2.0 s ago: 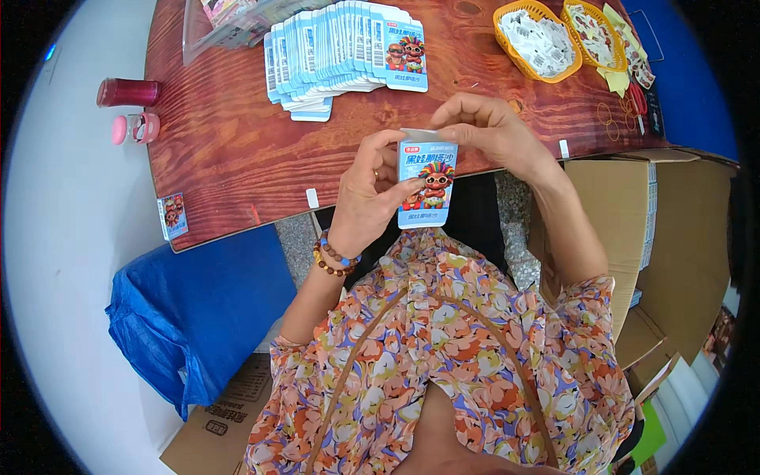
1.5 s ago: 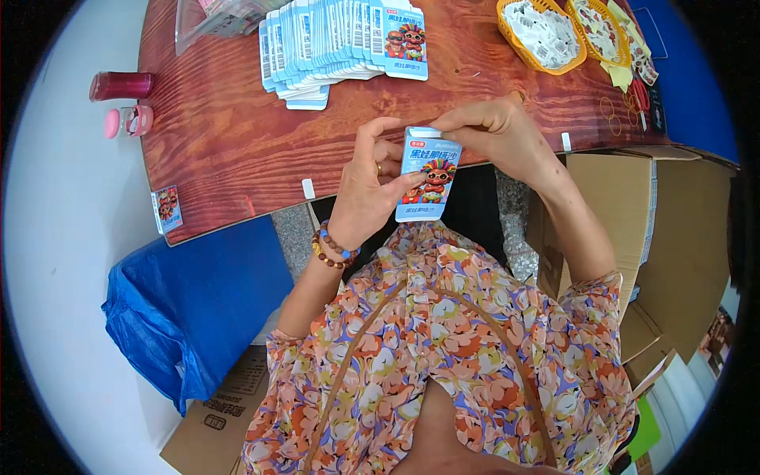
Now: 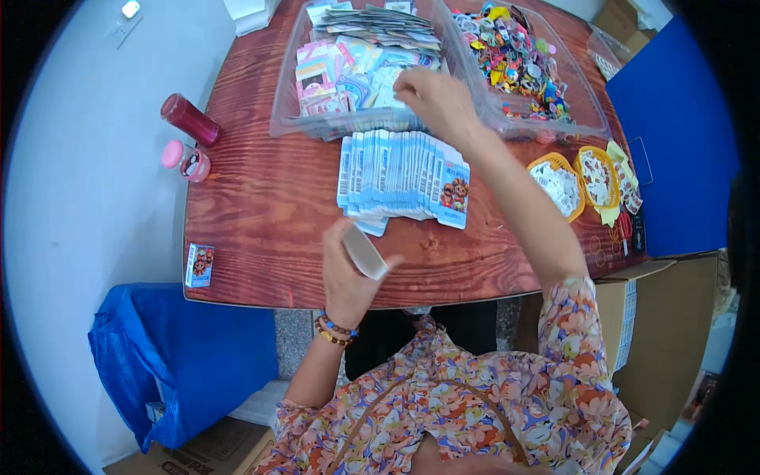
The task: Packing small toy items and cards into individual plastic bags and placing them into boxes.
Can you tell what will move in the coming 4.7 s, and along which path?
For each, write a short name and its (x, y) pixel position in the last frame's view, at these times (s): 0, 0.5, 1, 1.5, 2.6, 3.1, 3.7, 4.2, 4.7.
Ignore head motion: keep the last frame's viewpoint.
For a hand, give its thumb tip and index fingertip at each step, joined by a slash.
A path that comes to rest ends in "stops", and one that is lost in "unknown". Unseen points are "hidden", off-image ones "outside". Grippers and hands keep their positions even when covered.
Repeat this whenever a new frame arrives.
light blue cartoon carton: (365, 252) (380, 245) (413, 215) (453, 218) (451, 228) (450, 229) (443, 231) (464, 201) (467, 221)
pale green card packet: (389, 89) (415, 92) (450, 191) (470, 211) (459, 207) (457, 209) (449, 210) (473, 183) hidden
small orange toy: hidden hidden hidden hidden (524, 104) (524, 104) (520, 105) (497, 147) hidden
left hand: (401, 259)/(353, 221) (403, 268)/(363, 224) (433, 235)/(395, 197) (461, 247)/(430, 200) (456, 256)/(441, 196) (453, 257)/(438, 198) (450, 257)/(432, 200) (471, 230)/(443, 183) (471, 249)/(454, 199)
right hand: (399, 108)/(404, 98) (415, 78)/(425, 74) (460, 187)/(467, 154) (546, 108)/(545, 104) (538, 114)/(542, 113) (537, 112)/(539, 112) (518, 98)/(522, 101) (500, 147)/(494, 141) (537, 184)/(535, 171)

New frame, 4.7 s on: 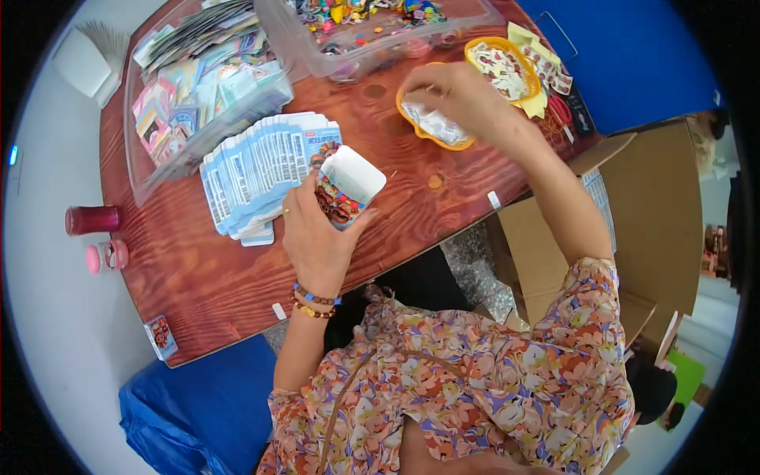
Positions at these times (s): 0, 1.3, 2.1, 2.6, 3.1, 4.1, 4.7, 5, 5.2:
light blue cartoon carton: (347, 188) (410, 163) (404, 168) (409, 167) (411, 170) (424, 152) (409, 165) stops
small white sachet: hidden hidden hidden hidden (423, 106) (435, 124) hidden hidden hidden
small cartoon sticker: hidden hidden hidden hidden hidden hidden hidden (521, 70) (465, 115)
left hand: (368, 213)/(317, 173) (423, 193)/(386, 146) (417, 198)/(377, 151) (419, 199)/(382, 153) (422, 201)/(385, 154) (435, 180)/(404, 129) (422, 192)/(385, 144) (425, 194)/(387, 146) (419, 188)/(379, 147)
right hand: (415, 110)/(407, 96) (459, 94)/(458, 96) (444, 89)/(448, 88) (447, 96)/(451, 95) (429, 102)/(433, 94) (446, 136)/(439, 129) (500, 78)/(508, 70) (528, 69)/(534, 69) (484, 104)/(480, 104)

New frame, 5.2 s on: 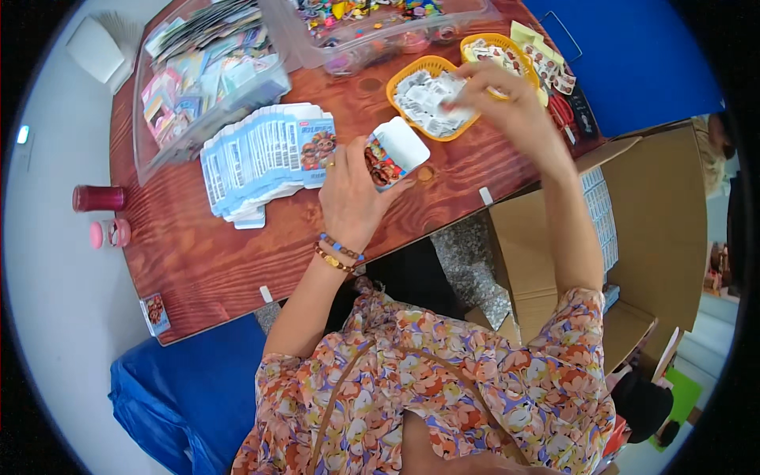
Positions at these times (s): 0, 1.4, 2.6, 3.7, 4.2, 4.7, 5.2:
light blue cartoon carton: (394, 154) (340, 244) (342, 260) (156, 308) (160, 316) stops
light blue cartoon carton: (316, 147) (316, 147) (316, 147) (359, 115) (353, 195) (363, 203) (371, 205)
left hand: (404, 181)/(363, 139) (338, 244)/(323, 212) (341, 259)/(330, 224) (160, 309)/(143, 301) (328, 237)/(310, 217) (360, 234)/(331, 197) (359, 236)/(335, 198)
right hand: (466, 96)/(463, 97) (357, 209)/(345, 201) (363, 237)/(341, 219) (338, 172)/(332, 141) (360, 242)/(357, 203) (371, 173)/(377, 156) (380, 176)/(389, 160)

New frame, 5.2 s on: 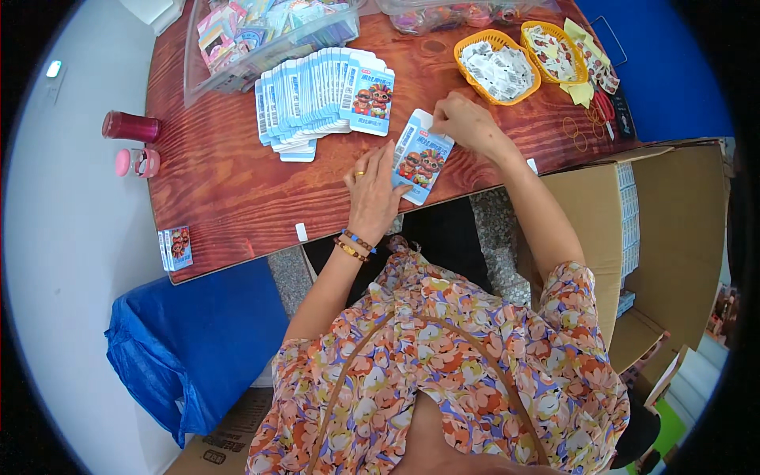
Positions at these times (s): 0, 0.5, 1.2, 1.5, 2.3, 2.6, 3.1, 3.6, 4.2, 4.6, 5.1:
light blue cartoon carton: (420, 158) (424, 157) (412, 149) (403, 154) (411, 198) (411, 204) (412, 205) (415, 209) stops
left hand: (404, 187)/(388, 144) (408, 171)/(393, 148) (420, 183)/(383, 129) (415, 171)/(378, 131) (407, 201)/(391, 160) (409, 205)/(385, 162) (409, 205)/(382, 154) (416, 212)/(396, 152) (417, 216)/(402, 158) stops
right hand: (433, 132)/(442, 119) (445, 142)/(450, 122) (425, 132)/(423, 134) (423, 152)/(427, 123) (431, 149)/(424, 149) (428, 170)/(408, 159) (427, 172)/(409, 159) (437, 191)/(413, 169) (441, 172)/(430, 166) (442, 183)/(426, 172) (446, 184)/(432, 174)

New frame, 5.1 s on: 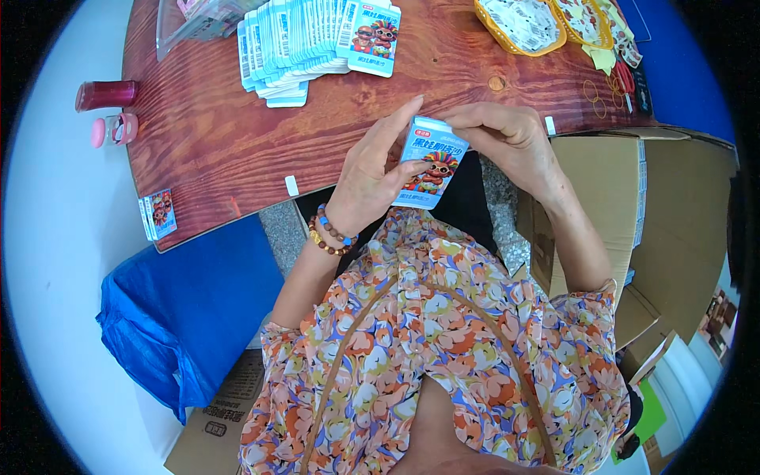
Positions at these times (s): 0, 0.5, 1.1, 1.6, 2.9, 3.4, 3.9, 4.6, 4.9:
light blue cartoon carton: (429, 164) (432, 158) (397, 116) (298, 116) (368, 51) (430, 112) (444, 111) (441, 105) (432, 99)
pale green card packet: hidden hidden outside outside (364, 23) (425, 93) (436, 88) (433, 82) (426, 78)
left hand: (426, 171)/(415, 104) (429, 157)/(423, 118) (405, 132)/(325, 72) (343, 124)/(280, 100) (386, 76)/(327, 28) (440, 144)/(403, 77) (447, 143)/(423, 72) (445, 137)/(418, 66) (441, 133)/(407, 64)
right hand: (461, 136)/(446, 124) (455, 140)/(441, 114) (420, 93)/(401, 91) outside (389, 21)/(398, 11) outside outside outside outside

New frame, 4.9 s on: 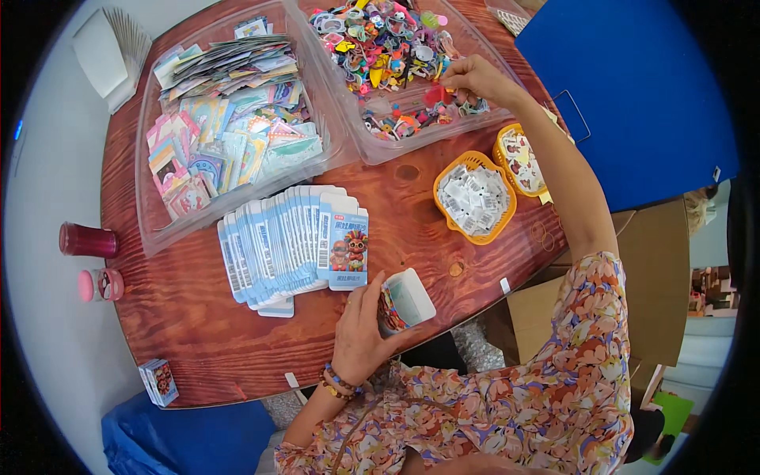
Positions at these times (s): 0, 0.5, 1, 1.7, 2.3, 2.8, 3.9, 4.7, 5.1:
light blue cartoon carton: (404, 302) (396, 297) (412, 296) (399, 268) (389, 288) (411, 291) (436, 258) (420, 270) (419, 278)
small red plastic toy: (436, 95) (425, 113) (428, 109) (410, 260) hidden hidden hidden hidden hidden
left hand: (413, 327)/(380, 273) (411, 322)/(373, 271) (418, 323)/(388, 264) (401, 294)/(364, 251) (400, 307)/(361, 272) (418, 313)/(384, 272) (437, 288)/(407, 248) (432, 294)/(402, 255) (431, 301)/(403, 260)
right hand: (444, 85)/(443, 89) (443, 94)/(441, 94) (446, 118)/(446, 118) (434, 251)/(436, 252) (417, 303)/(396, 294) (452, 277)/(434, 260) (475, 249)/(470, 241) (501, 165)/(506, 153) (517, 147)/(523, 141)

